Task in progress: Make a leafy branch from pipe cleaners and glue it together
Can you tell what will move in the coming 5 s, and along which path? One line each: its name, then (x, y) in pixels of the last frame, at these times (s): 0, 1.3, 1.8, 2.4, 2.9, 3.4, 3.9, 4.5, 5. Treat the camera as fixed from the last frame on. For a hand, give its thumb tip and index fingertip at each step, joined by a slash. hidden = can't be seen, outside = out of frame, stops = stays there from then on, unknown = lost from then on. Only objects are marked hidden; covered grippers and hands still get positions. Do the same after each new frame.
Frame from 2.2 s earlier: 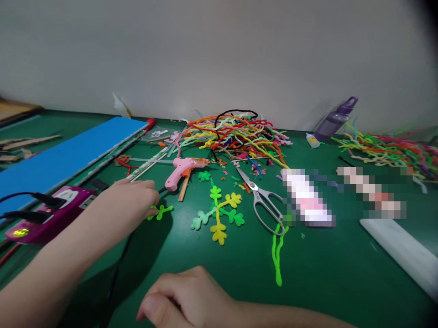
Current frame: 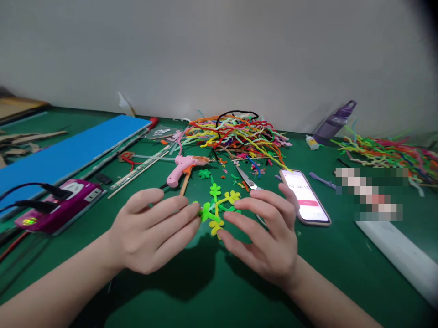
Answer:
lime green pipe cleaner leaf sprig: (209, 214) (213, 222) (203, 197) (204, 196) (203, 196) (203, 196) (204, 197) (208, 200) (208, 199)
left hand: (186, 225)/(197, 226) (197, 233)/(205, 232) (196, 193)/(203, 197) (201, 187)/(204, 189) (201, 187)/(204, 192) (203, 187)/(207, 192) (204, 190)/(207, 195) (207, 203)/(210, 204) (208, 202)/(211, 204)
right hand: (224, 228)/(228, 220) (228, 224)/(222, 228) (255, 204)/(246, 195) (250, 203)/(241, 199) (243, 208)/(237, 201) (242, 211)/(234, 207) (242, 212)/(235, 208) (242, 212)/(235, 211) (233, 208)/(230, 205)

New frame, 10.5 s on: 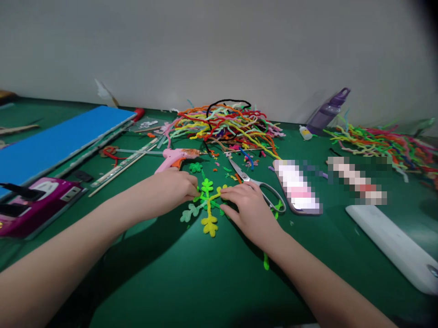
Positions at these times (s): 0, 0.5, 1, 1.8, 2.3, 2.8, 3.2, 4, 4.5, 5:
left hand: (198, 194)/(189, 205) (188, 192)/(191, 192) (190, 209)/(191, 216) (180, 221)/(196, 219) (183, 217)/(200, 213) (184, 220)/(201, 216) (185, 218)/(202, 217) (185, 218)/(201, 216) (183, 217)/(193, 219) (184, 221)/(196, 217)
right hand: (222, 206)/(219, 198) (226, 197)/(221, 195) (228, 204)/(225, 208) (223, 211)/(218, 205) stops

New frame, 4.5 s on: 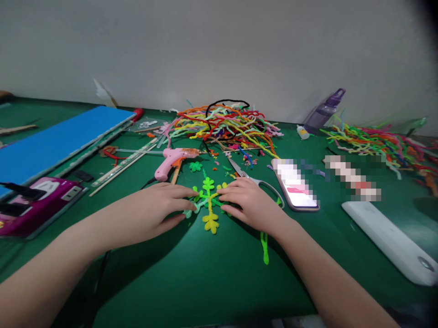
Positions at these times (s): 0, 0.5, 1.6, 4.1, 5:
pink hot glue gun: (172, 156) (172, 156) (172, 156) hidden (173, 147)
right hand: (223, 208)/(218, 202) (223, 208)/(218, 202) (223, 208)/(218, 202) (233, 192)/(227, 192) (220, 207)/(209, 199)

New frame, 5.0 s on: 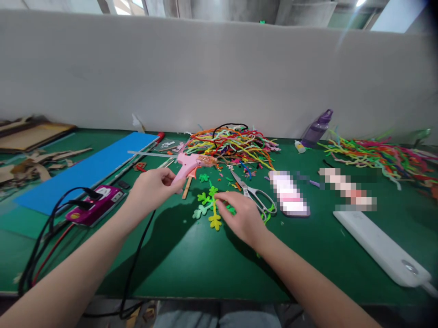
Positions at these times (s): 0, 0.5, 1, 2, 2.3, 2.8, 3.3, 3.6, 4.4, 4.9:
pink hot glue gun: (188, 163) (190, 176) (190, 181) (181, 178) (182, 182) (185, 190) (184, 193) (184, 196) (186, 197) (189, 198)
left hand: (186, 180)/(176, 187) (187, 203)/(178, 209) (188, 206)/(182, 210) (171, 190)/(184, 193) (170, 195)/(185, 196) (175, 203)/(185, 204) unknown
right hand: (219, 204)/(212, 199) (175, 219)/(173, 213) (178, 224)/(182, 234) (213, 219)/(209, 233) (250, 183)/(245, 177) (249, 190)/(244, 176) (249, 190)/(243, 185) (249, 190)/(243, 188) stops

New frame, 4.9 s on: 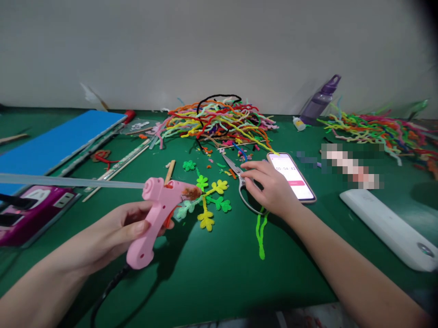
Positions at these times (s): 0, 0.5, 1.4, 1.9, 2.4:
left hand: (147, 226)/(165, 222) (150, 223)/(162, 221) (150, 221)/(166, 213) (149, 221)/(164, 214) (150, 221)/(162, 217)

